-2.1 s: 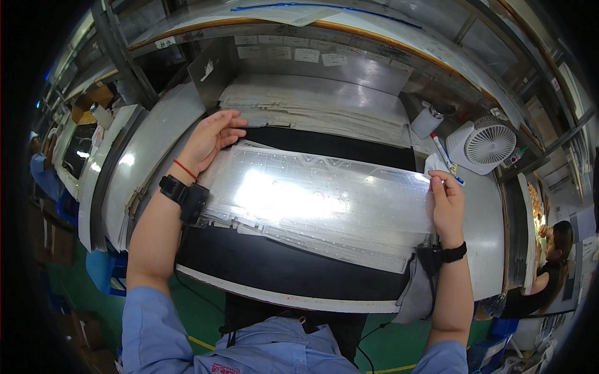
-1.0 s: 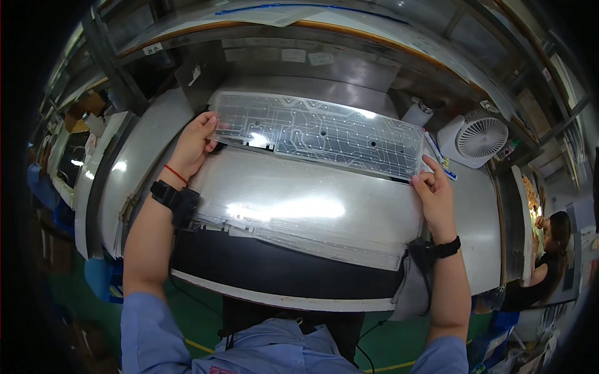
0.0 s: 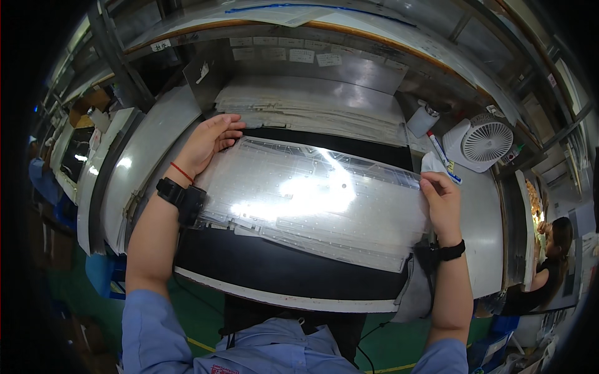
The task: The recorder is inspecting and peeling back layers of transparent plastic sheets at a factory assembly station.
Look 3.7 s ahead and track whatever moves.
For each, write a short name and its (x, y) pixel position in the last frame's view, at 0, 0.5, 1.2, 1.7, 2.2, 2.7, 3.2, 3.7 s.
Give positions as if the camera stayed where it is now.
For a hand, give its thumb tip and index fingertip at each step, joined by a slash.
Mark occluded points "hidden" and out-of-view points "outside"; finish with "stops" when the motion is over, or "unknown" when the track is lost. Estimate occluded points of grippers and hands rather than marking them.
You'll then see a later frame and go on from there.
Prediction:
transparent keyboard circuit sheet: (323, 183) (324, 183) (323, 145) (310, 109) hidden hidden hidden hidden
transparent keyboard circuit sheet: hidden hidden hidden (315, 195) (323, 184) (328, 173) (327, 156) (312, 108)
left hand: (228, 117)/(239, 117) (229, 120)/(239, 117) (224, 119)/(231, 118) (219, 115)/(228, 112) (232, 123)/(243, 124) (234, 127)/(244, 130) (231, 124)/(239, 124) (217, 113)/(226, 110)
right hand: (423, 183)/(422, 176) (424, 181)/(423, 174) (421, 182)/(429, 161) (415, 191)/(412, 184) (426, 179)/(423, 173) (431, 178)/(429, 171) (427, 179)/(429, 163) (410, 204)/(408, 180)

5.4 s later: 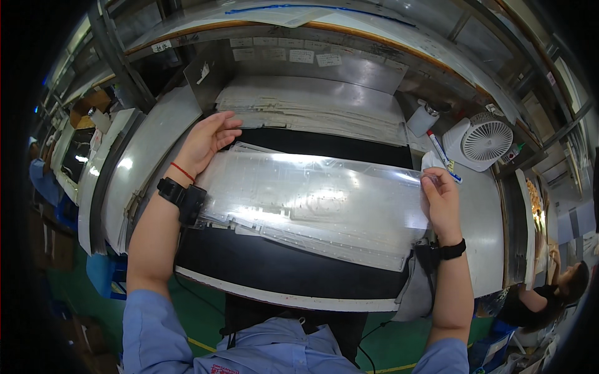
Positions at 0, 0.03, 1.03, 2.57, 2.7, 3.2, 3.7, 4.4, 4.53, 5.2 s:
transparent keyboard circuit sheet: (321, 191) (322, 187) (324, 136) hidden hidden hidden hidden hidden hidden hidden
transparent keyboard circuit sheet: hidden hidden hidden (328, 145) (329, 144) (313, 108) hidden hidden hidden hidden
transparent keyboard circuit sheet: hidden hidden hidden hidden hidden (320, 191) (330, 172) (333, 168) (333, 163) (309, 112)
left hand: (221, 115)/(231, 113) (223, 115)/(234, 115) (221, 116)/(228, 117) (228, 122)/(234, 124) (228, 121)/(234, 124) (221, 113)/(228, 109) (230, 120)/(242, 120) (237, 129)/(240, 114) (240, 136)/(248, 126) (218, 113)/(226, 109)
right hand: (423, 180)/(423, 171) (425, 179)/(425, 170) (426, 177)/(426, 164) (431, 177)/(436, 162) (429, 177)/(433, 162) (422, 181)/(420, 173) (434, 174)/(431, 169) (438, 175)/(436, 168) (439, 175)/(437, 169) (418, 182)/(422, 165)

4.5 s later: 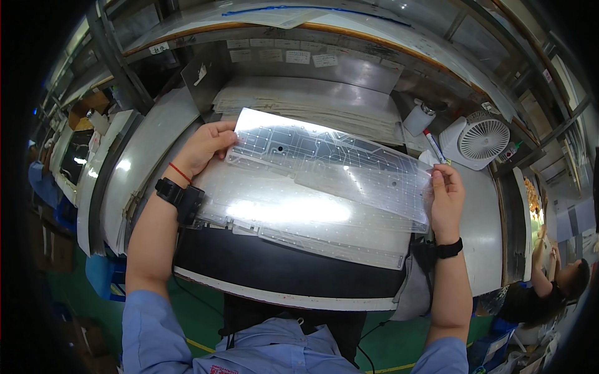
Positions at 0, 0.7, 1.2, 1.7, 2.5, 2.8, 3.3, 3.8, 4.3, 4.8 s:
transparent keyboard circuit sheet: (329, 163) (306, 113) (304, 108) (308, 103) hidden hidden hidden hidden hidden hidden
transparent keyboard circuit sheet: hidden (314, 194) (311, 194) (319, 173) (313, 110) hidden hidden hidden hidden hidden
transparent keyboard circuit sheet: hidden hidden hidden hidden (306, 203) (306, 203) (311, 193) (312, 183) (316, 172) (320, 148)
left hand: (237, 137)/(245, 127) (215, 115)/(223, 110) (217, 118)/(219, 108) (228, 124)/(239, 124) (216, 115)/(223, 111) (217, 117)/(223, 111) (221, 118)/(230, 115) (235, 128)/(240, 129) (232, 125)/(239, 129) (225, 120)/(232, 124)
right hand: (436, 174)/(434, 168) (415, 181)/(419, 164) (413, 184)/(415, 169) (425, 176)/(423, 171) (417, 180)/(416, 169) (391, 222)/(395, 192) (409, 196)/(409, 187) (410, 192)/(408, 184) (417, 181)/(414, 175) (423, 174)/(419, 170)

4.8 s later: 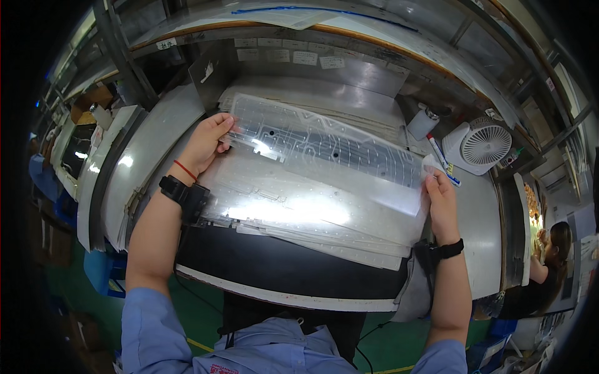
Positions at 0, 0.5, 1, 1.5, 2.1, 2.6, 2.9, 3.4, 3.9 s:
transparent keyboard circuit sheet: (326, 150) (331, 143) (315, 109) hidden hidden hidden hidden hidden hidden
transparent keyboard circuit sheet: hidden hidden (319, 187) (330, 165) (333, 141) stops
left hand: (231, 118)/(239, 123) (230, 117)/(237, 121) (222, 113)/(231, 109) (239, 125)/(248, 131) (232, 119)/(239, 123) (232, 117)/(239, 122) (239, 125)/(243, 125) (245, 135)/(244, 122) (244, 133)/(244, 122)
right hand: (426, 178)/(422, 174) (433, 176)/(425, 177) (412, 195)/(411, 186) (426, 180)/(424, 174) stops

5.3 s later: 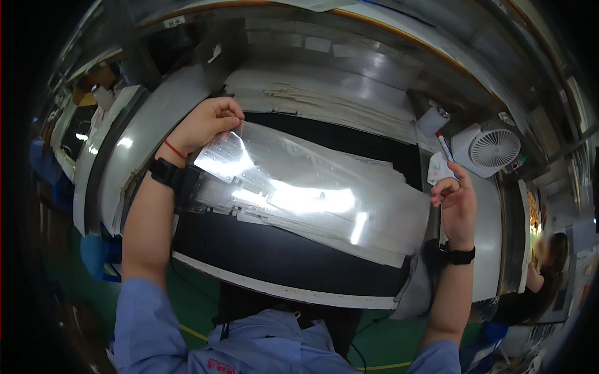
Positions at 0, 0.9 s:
transparent keyboard circuit sheet: (304, 185) (293, 205)
left hand: (240, 122)/(242, 120) (259, 134)/(260, 130)
right hand: (467, 187)/(447, 164) (350, 201)/(349, 173)

